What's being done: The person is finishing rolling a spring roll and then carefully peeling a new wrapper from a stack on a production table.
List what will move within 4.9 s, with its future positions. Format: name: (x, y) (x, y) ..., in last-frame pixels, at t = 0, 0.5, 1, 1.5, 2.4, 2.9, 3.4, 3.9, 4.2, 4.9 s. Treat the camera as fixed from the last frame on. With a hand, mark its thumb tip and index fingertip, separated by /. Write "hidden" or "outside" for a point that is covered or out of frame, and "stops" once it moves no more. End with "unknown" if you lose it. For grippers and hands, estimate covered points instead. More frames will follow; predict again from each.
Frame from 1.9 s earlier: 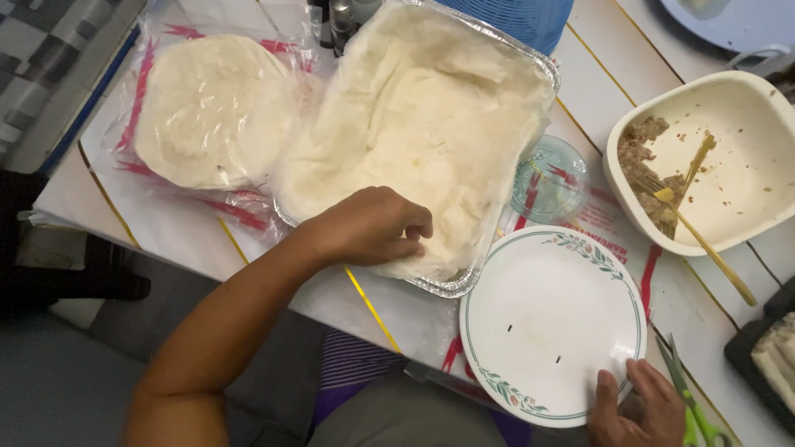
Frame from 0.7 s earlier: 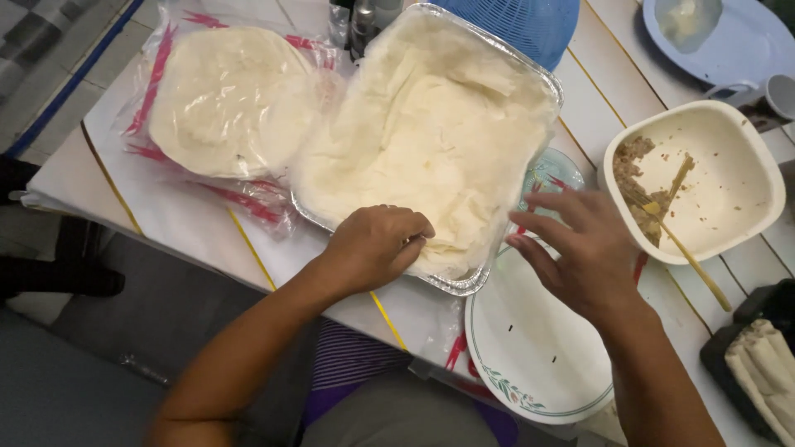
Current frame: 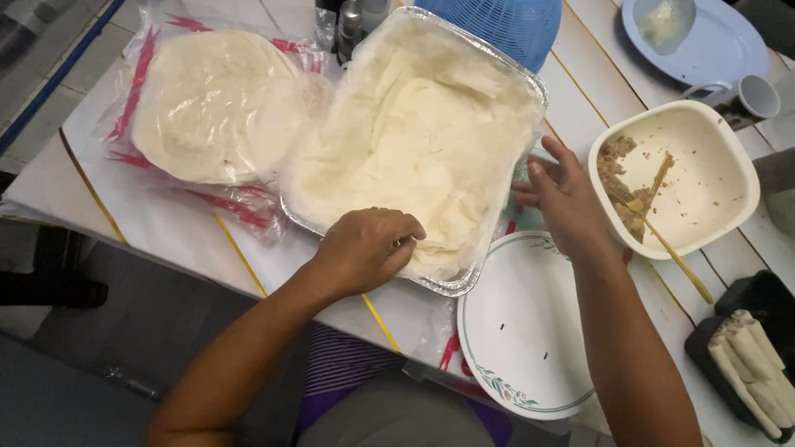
thin translucent spring roll wrapper: hidden (508, 183) (506, 167) (498, 172) (537, 261) (596, 337) (584, 363) (575, 369) (566, 363) (557, 357)
left hand: (407, 242)/(416, 238) (408, 242)/(416, 238) (421, 253)/(430, 229) (471, 207)/(459, 136) (528, 235)/(545, 230) (588, 310)/(601, 309) (555, 337)/(556, 310) (527, 369)/(511, 310) (519, 370)/(524, 330) (519, 363)/(531, 326)
right hand: (535, 166)/(547, 138) (536, 156)/(550, 134) (537, 135)/(557, 109) (528, 114)/(542, 87) (561, 286)/(579, 211) (638, 340)/(641, 325) (644, 384)/(666, 337) (605, 367)/(635, 309) (596, 359)/(613, 300) (597, 352)/(614, 318)

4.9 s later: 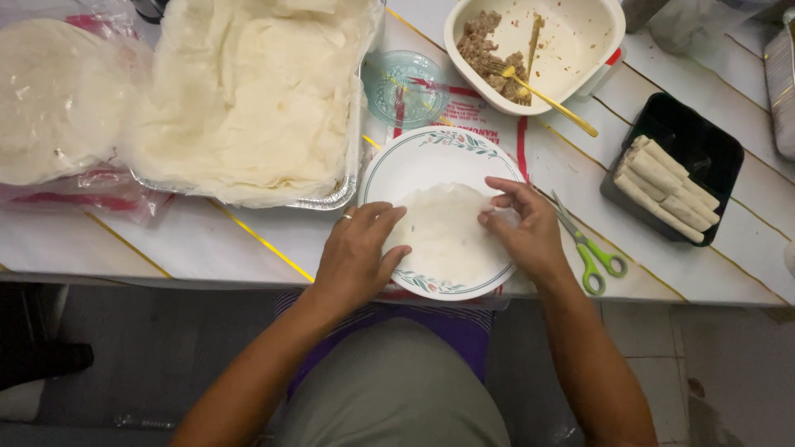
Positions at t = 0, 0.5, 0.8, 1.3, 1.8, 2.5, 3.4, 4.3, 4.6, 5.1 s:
thin translucent spring roll wrapper: (443, 232) (460, 243) (460, 230) (452, 222) (436, 216) (436, 221) (452, 222) (450, 216) (447, 214) (454, 185)
left hand: (405, 248)/(404, 210) (412, 236)/(423, 190) (439, 204)/(437, 200) (462, 191)/(462, 187) (450, 184)/(451, 179) (461, 192)/(464, 186) (462, 195)/(464, 189) (453, 187)/(456, 182) (453, 185)/(454, 183) (472, 165)/(469, 161)
right hand: (483, 216)/(489, 180) (502, 231)/(517, 196) (501, 242)/(515, 202) (495, 235)/(503, 196) (486, 218)/(490, 202) (506, 215)/(495, 207) (509, 206)/(502, 208) (542, 191)/(542, 192) (590, 186)/(591, 181) (571, 201)/(562, 178)

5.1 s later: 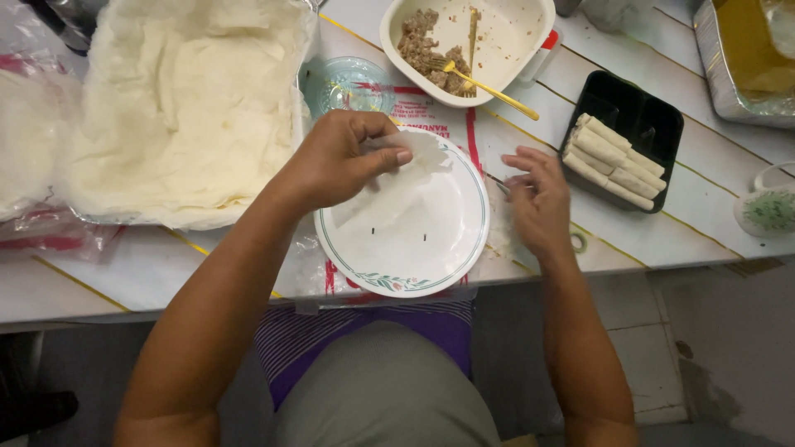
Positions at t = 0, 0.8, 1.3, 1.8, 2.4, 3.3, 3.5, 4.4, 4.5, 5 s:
thin translucent spring roll wrapper: (391, 180) (398, 197) (413, 198) (420, 216) (401, 217) (396, 212) (388, 215) (368, 224) stops
left hand: (405, 159)/(403, 155) (378, 149)/(382, 147) (385, 156)/(393, 160) (374, 244)/(359, 194) (383, 288)/(378, 264) (381, 293)/(366, 255) (378, 292)/(363, 257) (332, 271)/(316, 238) (333, 272)/(319, 239) (324, 264)/(316, 245)
right hand: (517, 182)/(505, 161) (436, 210)/(439, 208) (463, 205)/(471, 196) (443, 186)/(447, 148) (421, 150)/(416, 126) (441, 158)/(434, 139) (429, 184)/(422, 155) (431, 201)/(423, 173) (421, 219)/(413, 180) (413, 185)/(405, 156)

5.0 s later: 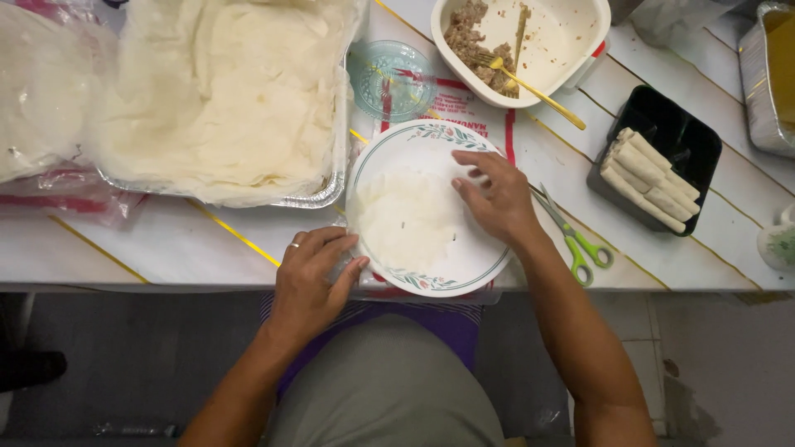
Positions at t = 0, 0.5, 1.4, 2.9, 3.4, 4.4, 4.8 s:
thin translucent spring roll wrapper: (406, 220) (401, 230) (421, 198) (409, 199) (412, 199) (414, 198) (415, 194)
left hand: (364, 257)/(356, 236) (358, 258)/(358, 238) (345, 246)/(344, 218) (420, 299)/(412, 264) stops
right hand: (457, 183)/(453, 153) (387, 209)/(354, 171) (454, 178)/(458, 173) (445, 172)/(445, 160) (448, 176)/(449, 163) (451, 172)/(450, 159) (453, 165)/(453, 152)

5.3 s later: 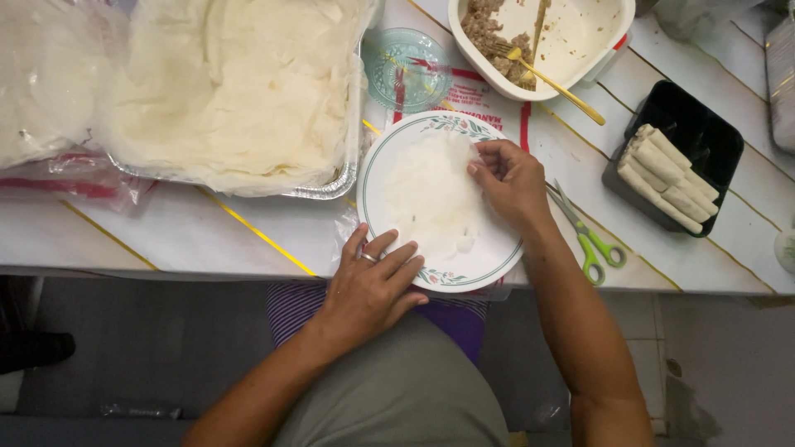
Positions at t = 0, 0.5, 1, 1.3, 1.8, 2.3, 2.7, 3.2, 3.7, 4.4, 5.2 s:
thin translucent spring roll wrapper: (431, 194) (437, 195) (439, 193) (450, 201) (461, 212) (463, 215) (463, 210) (466, 210) (471, 212) (472, 214) (487, 213)
green-handled scissors: (580, 227) (580, 227) (580, 227) (580, 227) (580, 227) (580, 227) (583, 229) (587, 233) (596, 248) (608, 258) (591, 219)
left hand: (426, 297)/(422, 261) (426, 290)/(419, 254) (427, 287)/(420, 249) (438, 228)/(436, 184) (465, 173)/(469, 148) (457, 167)/(462, 161) (465, 159)/(469, 153) (476, 160)/(480, 155) (495, 158)/(498, 154) (498, 164)/(503, 154) (526, 165)/(532, 163)
right hand: (474, 166)/(475, 149) (481, 170)/(484, 152) (481, 176)/(477, 168) (485, 184)/(485, 177) (501, 199)/(503, 189) (620, 235)/(633, 221) (600, 270)/(611, 259) (607, 269)/(615, 258) (623, 281)/(627, 265) (619, 296)/(633, 276) (603, 267)/(611, 224)

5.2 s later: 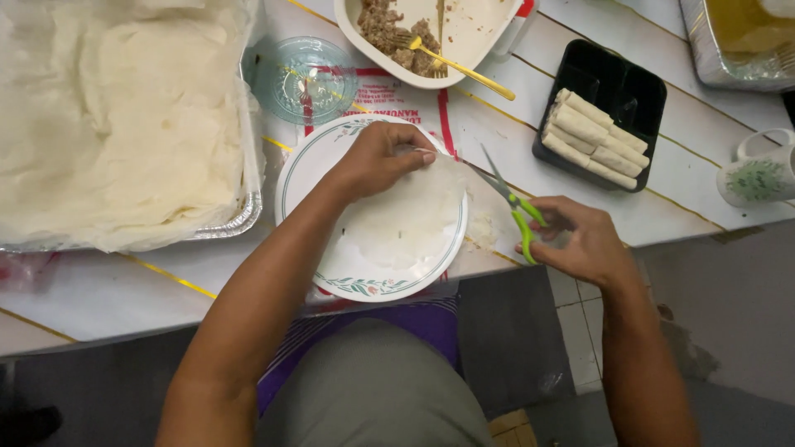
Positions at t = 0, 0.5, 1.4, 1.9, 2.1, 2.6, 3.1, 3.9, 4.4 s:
thin translucent spring roll wrapper: (404, 214) (409, 216) (407, 217) (406, 217) (407, 217) (409, 213) (398, 197) (385, 187) (371, 188)
green-handled scissors: (512, 199) (492, 188) (485, 184) (485, 183) (486, 185) (500, 179) (548, 200) (543, 188) (535, 180)
left hand: (431, 158)/(437, 154) (444, 162)/(451, 157) (441, 162)/(448, 159) (441, 162)/(449, 160) (442, 162)/(449, 160) (441, 161)/(447, 157) (413, 140)/(411, 144) (354, 171)/(355, 130) (352, 168)/(348, 118)
right hand: (527, 246)/(527, 201) (515, 233)/(507, 191) (509, 222)/(503, 187) (512, 223)/(506, 191) (513, 224)/(506, 190) (528, 216)/(520, 184) (569, 237)/(577, 217) (565, 223)/(565, 214) (524, 209)/(526, 192)

